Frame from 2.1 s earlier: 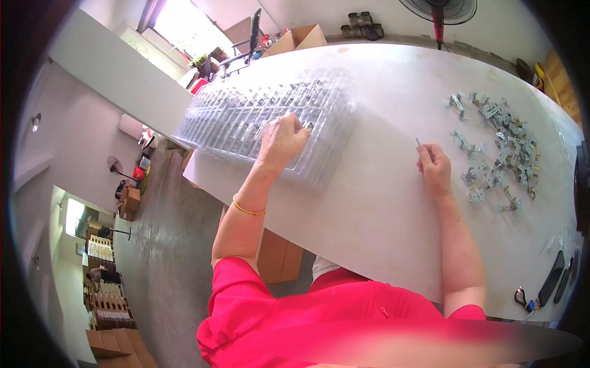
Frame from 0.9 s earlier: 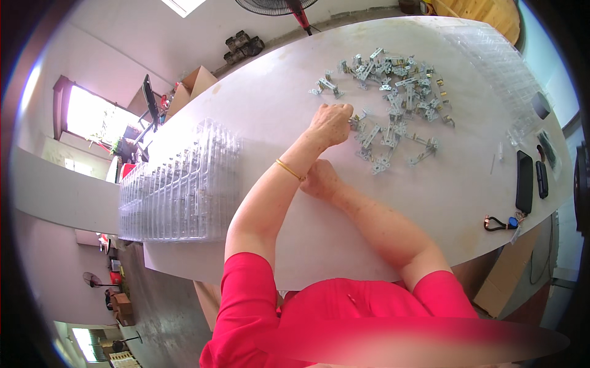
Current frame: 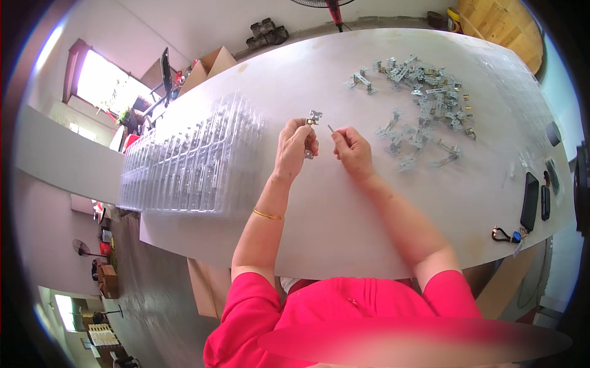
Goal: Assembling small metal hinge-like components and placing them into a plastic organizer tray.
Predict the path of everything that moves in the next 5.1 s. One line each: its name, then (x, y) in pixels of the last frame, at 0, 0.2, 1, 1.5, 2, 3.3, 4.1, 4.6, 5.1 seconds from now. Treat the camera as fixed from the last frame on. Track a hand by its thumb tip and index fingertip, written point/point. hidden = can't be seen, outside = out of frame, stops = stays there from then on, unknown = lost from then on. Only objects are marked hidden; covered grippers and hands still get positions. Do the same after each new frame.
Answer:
thin metal pin tool: (331, 130) (323, 138) (321, 146) (321, 147) (322, 146) (322, 149) (326, 137) (313, 146) (312, 147)
metal hinge bracket: (312, 132) (309, 141) (313, 150) (314, 153) (309, 147) (314, 155) (307, 146) stops
left hand: (308, 125)/(313, 123) (307, 141)/(309, 142) (314, 153)/(312, 148) (317, 155)/(315, 149) (304, 149)/(307, 148) (311, 153)/(314, 155) (296, 146)/(304, 135) (303, 149)/(311, 147) (310, 151)/(316, 150)
right hand: (334, 134)/(334, 138) (328, 141)/(329, 144) (328, 147)/(326, 146) (324, 150)/(325, 148) (326, 148)/(327, 149) (326, 148)/(325, 147) (328, 140)/(326, 143) (318, 150)/(319, 151) (319, 149)/(321, 146)

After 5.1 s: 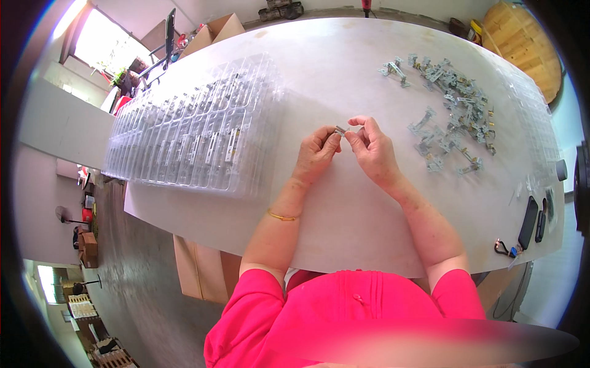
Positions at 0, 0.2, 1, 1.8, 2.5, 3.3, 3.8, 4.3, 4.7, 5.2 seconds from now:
thin metal pin tool: (342, 130) (341, 131) (344, 128) (344, 126) (355, 120) (354, 119) (344, 130) (351, 130) (346, 128) (352, 125)
metal hinge bracket: (336, 132) (332, 140) (330, 130) (346, 139) (341, 141) (349, 130) (337, 118) (343, 125) (330, 120) (334, 130)
left hand: (337, 134)/(342, 133) (343, 139)/(345, 137) (325, 127)/(337, 130) (344, 140)/(341, 132) (348, 144)/(340, 128) (340, 140)/(342, 126) (340, 135)/(334, 115) (345, 142)/(338, 114) (332, 136)/(326, 118) (334, 135)/(331, 132)
right hand: (350, 133)/(351, 131) (347, 137)/(348, 134) (350, 132)/(351, 133) (356, 130)/(350, 129) (363, 121)/(362, 118) (360, 121)/(357, 123) (352, 132)/(354, 130) (354, 134)/(353, 132) (354, 132)/(355, 133) (358, 128)/(357, 131)

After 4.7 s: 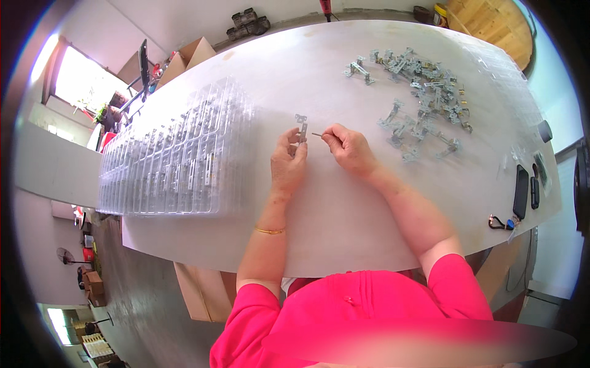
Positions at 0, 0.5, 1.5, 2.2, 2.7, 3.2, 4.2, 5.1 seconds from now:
thin metal pin tool: (318, 134) (324, 130) (326, 127) (325, 127) (324, 128) (323, 128) (336, 114) (323, 139)
metal hinge bracket: (301, 130) (307, 138) (311, 140) (292, 147) (208, 95) (218, 92) (215, 112) hidden
left hand: (306, 144)/(298, 128) (308, 143)/(305, 140) (307, 145)/(301, 143) (292, 149)/(286, 149) (206, 103)/(202, 108) (215, 102)/(210, 104) (321, 126)/(317, 129) (303, 130)/(311, 133)
right hand: (326, 137)/(328, 137) (330, 132)/(330, 136) (332, 130)/(332, 134) (330, 129)/(331, 133) (329, 130)/(331, 135) (330, 130)/(330, 134) (338, 120)/(336, 124) (329, 140)/(327, 139)

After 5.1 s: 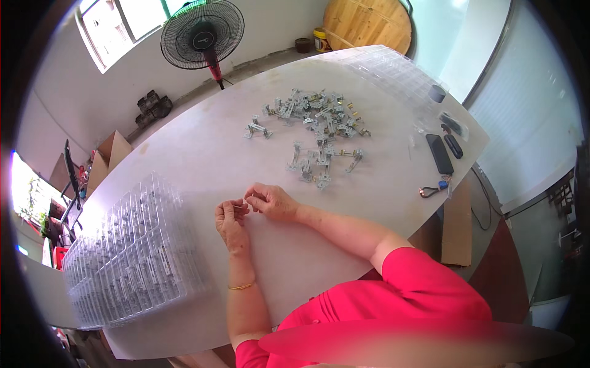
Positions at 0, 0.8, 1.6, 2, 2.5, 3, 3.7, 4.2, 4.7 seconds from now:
clear plastic organizer tray: (392, 75) (392, 75) (388, 75) (371, 60) (239, 41) (102, 233) (119, 269) (119, 270) (126, 259)
left hand: (226, 201)/(234, 201) (223, 203)/(231, 207) (224, 214)/(231, 218) (227, 212)/(234, 216) (239, 198)/(249, 199) (252, 181)/(260, 182) (257, 175)/(263, 177) (264, 172)/(265, 173) (257, 181)/(264, 183)
right hand: (250, 200)/(249, 200) (416, 255)/(445, 274) (400, 94)/(404, 91) (368, 68)/(373, 69) (303, 60)/(310, 58) (150, 234)/(150, 229) (155, 298)/(149, 293) (172, 299)/(150, 294) (170, 300)/(158, 298)

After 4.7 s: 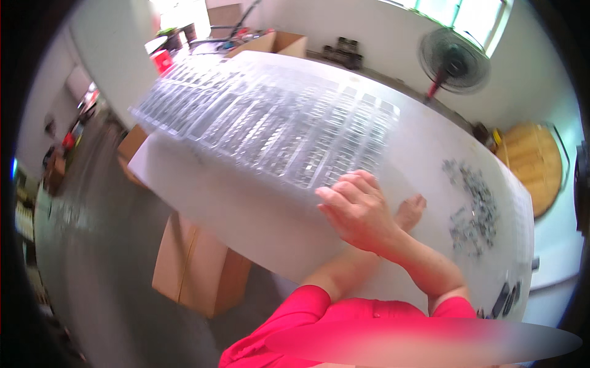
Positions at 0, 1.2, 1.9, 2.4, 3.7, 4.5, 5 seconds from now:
pile of metal hinge brackets: (477, 207) (477, 207) (477, 207) (477, 207) (475, 200) (463, 209) (456, 214)
left hand: (423, 199)/(422, 205) (417, 200)/(416, 207) (425, 199)/(428, 201) (434, 228)/(437, 230) (467, 193)/(470, 179) (458, 201)/(462, 189) (451, 171)/(447, 156)
right hand: (327, 206)/(325, 194) (310, 204)/(314, 196) (423, 213)/(427, 202) (430, 231)/(426, 228) (491, 202)/(490, 205) (471, 190)/(472, 191) (471, 172)/(471, 172)

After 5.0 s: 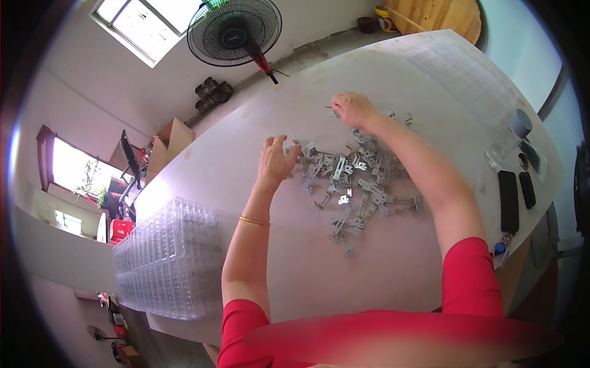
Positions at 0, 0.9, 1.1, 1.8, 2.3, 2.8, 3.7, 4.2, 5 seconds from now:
thin metal pin tool: (329, 108) hidden hidden hidden hidden (316, 246) (306, 239) (300, 244) (302, 248)
pile of metal hinge brackets: (355, 170) (362, 179) (360, 175) (351, 181) stops
metal hinge bracket: hidden (340, 247) (340, 247) (323, 237) (324, 238) (304, 236) (294, 242) (292, 243) (300, 255)
left hand: (298, 147)/(284, 136) (303, 182)/(287, 166) (327, 215)/(313, 196) (322, 257)/(318, 248) (317, 247)/(312, 238) (299, 254)/(295, 250) (294, 248)/(284, 240) (283, 248)/(287, 243) (296, 258)/(297, 253)
right hand: (334, 108)/(337, 106) (374, 99)/(375, 97) (400, 109)/(404, 110) (372, 141)/(378, 140) (340, 253)/(343, 249) (324, 251)/(327, 249) (313, 243)/(317, 241) (306, 250)/(307, 248) (307, 255)/(307, 251)

